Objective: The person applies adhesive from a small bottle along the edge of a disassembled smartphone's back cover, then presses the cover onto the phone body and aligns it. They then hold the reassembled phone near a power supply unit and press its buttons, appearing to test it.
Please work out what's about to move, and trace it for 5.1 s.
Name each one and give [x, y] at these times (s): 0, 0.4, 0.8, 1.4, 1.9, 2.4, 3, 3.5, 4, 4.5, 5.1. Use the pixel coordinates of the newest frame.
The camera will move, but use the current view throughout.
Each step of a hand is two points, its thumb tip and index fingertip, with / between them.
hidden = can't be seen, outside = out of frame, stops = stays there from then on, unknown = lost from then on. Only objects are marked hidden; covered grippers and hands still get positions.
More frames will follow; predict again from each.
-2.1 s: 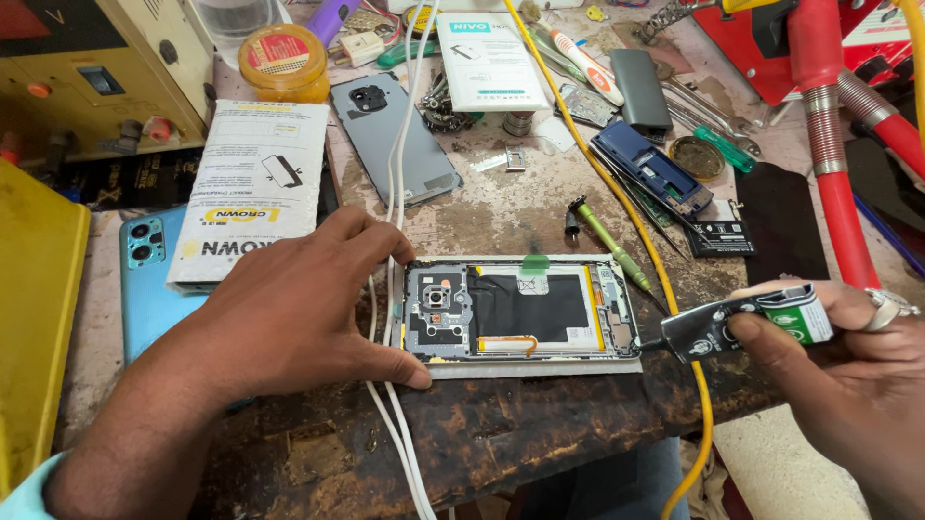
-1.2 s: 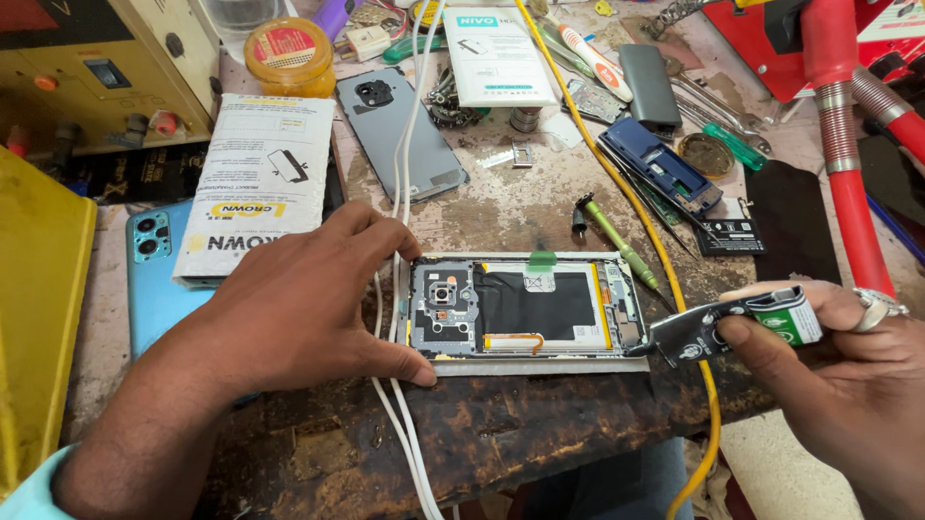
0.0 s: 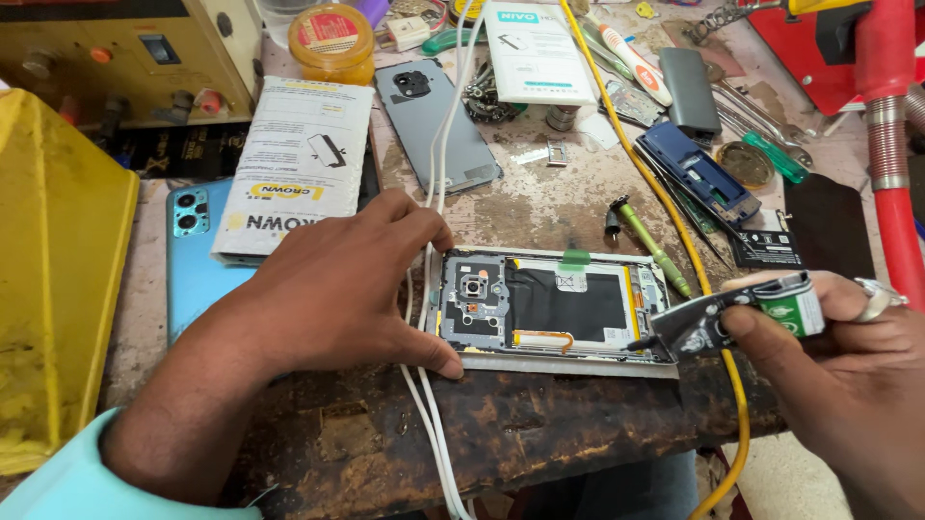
black and green adhesive tube: [734, 316] [635, 324] [620, 326] [529, 327] [488, 329] [436, 330] [397, 335] [389, 321] [381, 306] [366, 293] [370, 269]
opened smartphone body: [552, 305] [511, 313] [504, 317] [458, 331] [437, 336] [407, 346] [379, 359] [368, 361] [361, 358] [358, 356] [364, 349]
left hand: [448, 382]/[440, 247] [405, 386]/[414, 250] [399, 392]/[406, 256] [355, 401]/[369, 269] [337, 408]/[353, 276] [302, 416]/[328, 282] [284, 426]/[312, 289] [270, 428]/[300, 289] [262, 429]/[291, 290] [254, 430]/[285, 285] [255, 425]/[285, 284]
right hand: [733, 319]/[728, 297] [633, 326]/[647, 305] [619, 326]/[632, 308] [529, 334]/[540, 310] [488, 336]/[496, 321] [435, 335]/[442, 310] [395, 347]/[405, 339] [388, 334]/[401, 322] [377, 317]/[387, 296] [361, 302]/[369, 278] [364, 278]/[377, 256]

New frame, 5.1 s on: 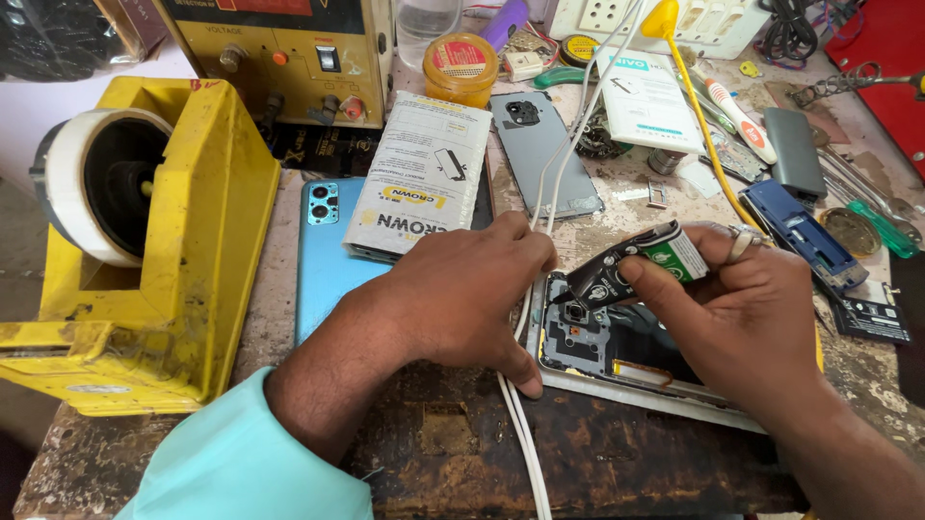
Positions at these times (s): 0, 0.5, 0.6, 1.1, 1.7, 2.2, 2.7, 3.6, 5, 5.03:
black and green adhesive tube: [633, 266] [632, 250] [636, 251] [675, 233] outside outside [830, 372] [853, 383] outside outside
opened smartphone body: [645, 341] [647, 341] [648, 339] [668, 335] [749, 322] [761, 312] [748, 307] [749, 315] [756, 319] [755, 319]
left hand: [525, 396]/[545, 268] [527, 397]/[544, 268] [528, 395]/[542, 265] [545, 391]/[556, 264] [685, 368]/[669, 245] [705, 346]/[691, 240] [680, 350]/[672, 241] [682, 360]/[669, 247] [715, 358]/[683, 248] [714, 358]/[683, 248]
right hand: [631, 274]/[638, 255] [629, 258]/[634, 245] [631, 260]/[637, 244] [669, 231]/[681, 234] outside outside [821, 368]/[840, 350] [843, 375]/[860, 363] outside outside

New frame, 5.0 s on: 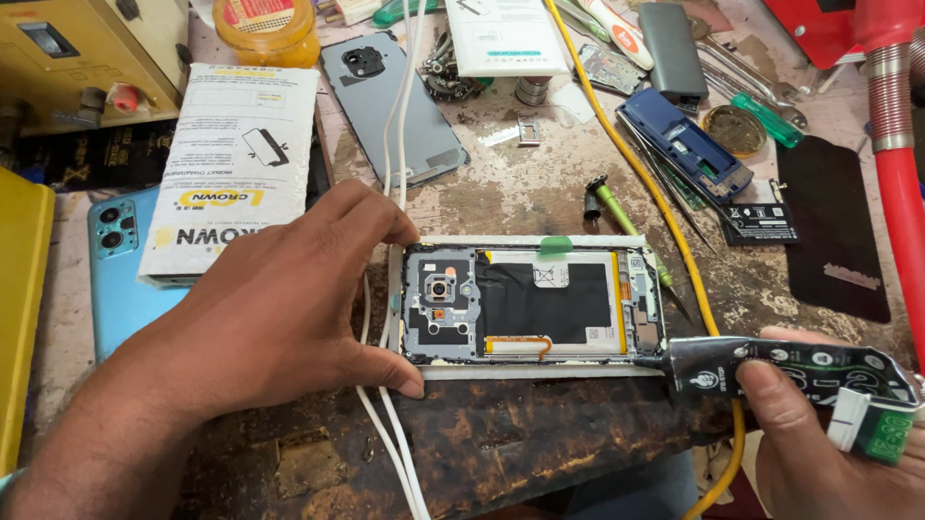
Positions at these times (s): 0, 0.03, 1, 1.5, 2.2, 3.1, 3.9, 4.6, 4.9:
black and green adhesive tube: [792, 376] [793, 376] [873, 329] [773, 373] [705, 375] [841, 313] [494, 116] [481, 108] [483, 114]
small black tube cap: [591, 207] [591, 207] [591, 207] [591, 207] [591, 207] [591, 207] [605, 150] [625, 65] [621, 69]
left hand: [431, 395]/[412, 237] [431, 395]/[412, 238] [425, 403]/[412, 242] [410, 418]/[395, 249] [409, 418]/[394, 245] [453, 427]/[411, 204] [560, 147]/[521, 84] [576, 151]/[549, 54] [573, 159]/[554, 59]
right hand: [763, 374]/[772, 346] [762, 373]/[773, 346] [902, 338]/[922, 295] [726, 359]/[764, 324] [675, 362]/[709, 324] outside/[879, 282] [578, 225]/[591, 209] [669, 18]/outside [658, 39]/[640, 2]

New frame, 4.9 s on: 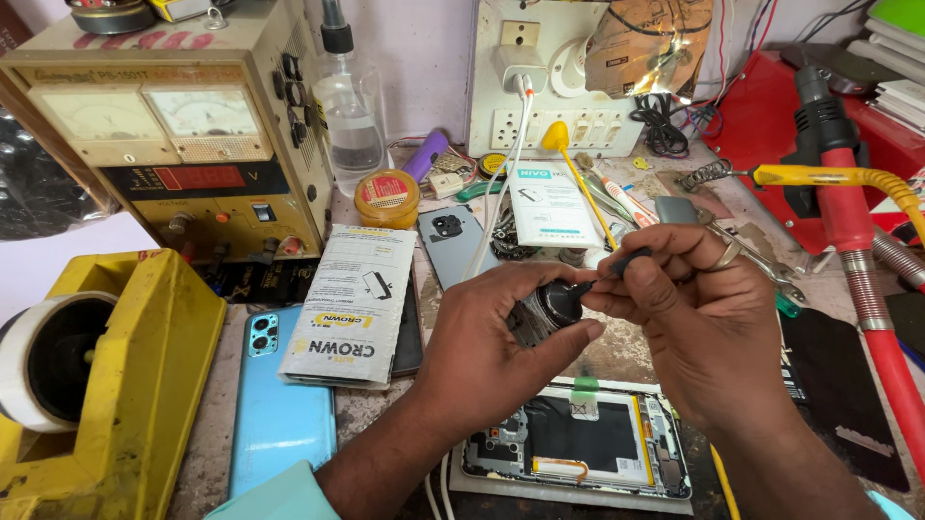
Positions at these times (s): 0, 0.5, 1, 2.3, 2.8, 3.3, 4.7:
black and green adhesive tube: [543, 311] [544, 311] [551, 313] hidden [696, 244] [704, 256] [704, 256]
small black tube cap: [630, 263] [624, 263] [615, 296] hidden [732, 252] [737, 294] [737, 294]
gold back cover with grey inner side: [455, 244] [455, 244] [455, 244] [455, 244] [455, 244] [434, 276] [603, 443]
left hand: [593, 334]/[582, 278] [590, 333]/[577, 278] [581, 338]/[566, 274] [588, 411]/[619, 331] [465, 312]/[435, 265] [438, 337]/[408, 305] [512, 402]/[511, 343]
right hand: [642, 268]/[632, 247] [632, 272]/[628, 248] [633, 303]/[619, 278] [612, 386]/[621, 379] [732, 257]/[753, 259] [473, 320]/[488, 281] outside/[658, 461]

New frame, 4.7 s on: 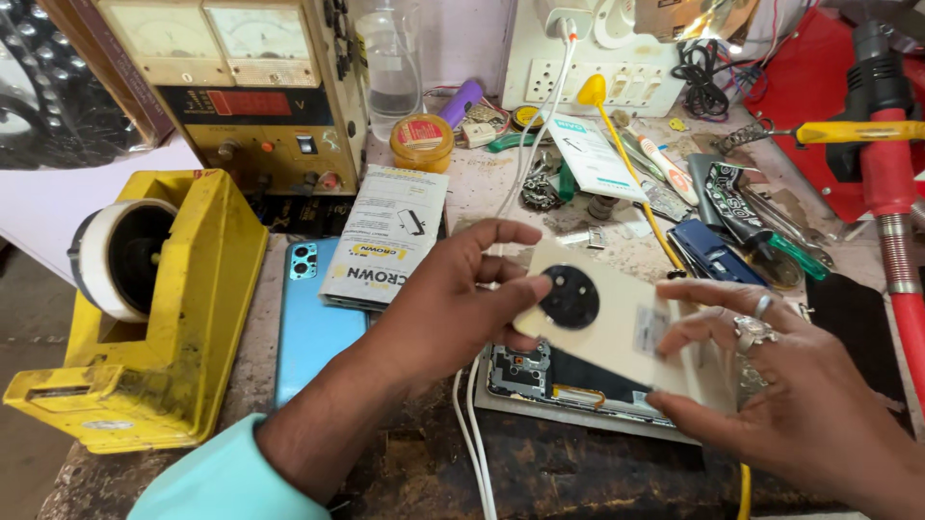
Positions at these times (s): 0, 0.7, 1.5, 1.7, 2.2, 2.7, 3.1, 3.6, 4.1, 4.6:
opened smartphone body: [585, 384] [585, 384] [626, 370] [623, 370] [625, 374] [625, 371] [625, 373] [623, 371] [638, 384] [604, 371]
gold back cover with grey inner side: [624, 321] [717, 244] [684, 265] [670, 262] [679, 267] [679, 267] [669, 275] [641, 266] [607, 327] [599, 334]
left hand: [545, 286]/[544, 244] [495, 273]/[502, 251] [623, 382]/[604, 342] [632, 459]/[583, 356] [620, 410]/[604, 349] [622, 435]/[618, 314] [651, 452]/[627, 316] [653, 462]/[623, 324] outside/[609, 377] outside/[607, 372]
right hand: [664, 407]/[669, 357] [770, 302]/[761, 216] [687, 322]/[710, 261] [668, 317]/[690, 264] [635, 430]/[641, 324] [711, 345]/[719, 278] [678, 345]/[705, 268] [658, 326]/[668, 249] [659, 371]/[603, 319] [659, 376]/[616, 332]

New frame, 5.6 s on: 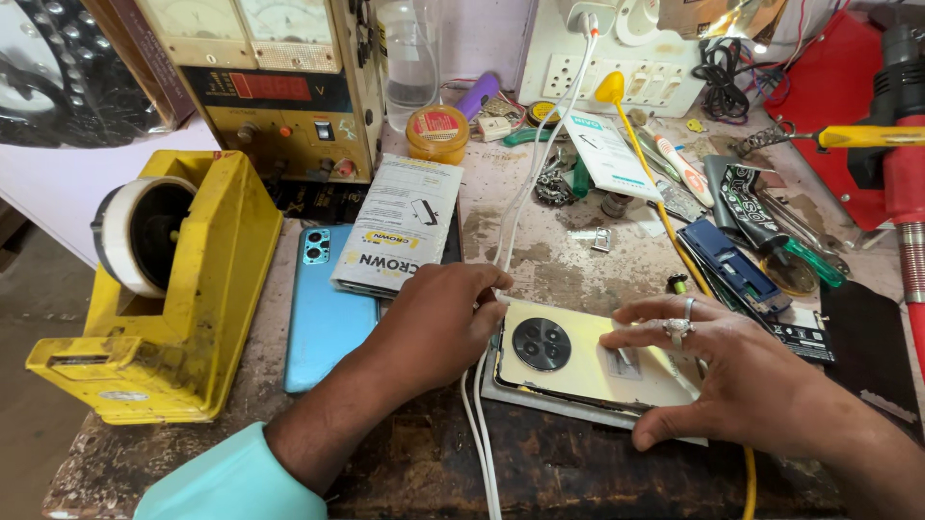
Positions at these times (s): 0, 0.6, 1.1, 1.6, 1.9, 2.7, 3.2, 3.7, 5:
opened smartphone body: [596, 373] [595, 370] [593, 369] [595, 368] [599, 373] [631, 349] [673, 326] [701, 227] [640, 239]
gold back cover with grey inner side: [596, 357] [595, 355] [593, 358] [596, 360] [600, 366] [633, 343] [679, 318] [704, 225] [645, 233]
flat white ASK combo packet: [578, 410] [578, 410] [578, 410] [578, 410] [578, 410] [593, 382] [606, 350] [624, 365] [624, 365]
left hand: [501, 307]/[503, 284] [500, 307]/[493, 305] [501, 303]/[494, 310] [515, 315]/[510, 302] [534, 347]/[507, 300] [553, 392]/[540, 249] [528, 337]/[542, 246] [647, 282]/[615, 238] [651, 218]/[656, 184]
right hand: [640, 441]/[605, 343] [640, 442]/[603, 344] [635, 445]/[604, 346] [630, 432]/[604, 348] [634, 434]/[610, 355] [663, 412]/[652, 333] [745, 381]/[694, 315] [724, 324]/[732, 259] [699, 189]/[693, 164]

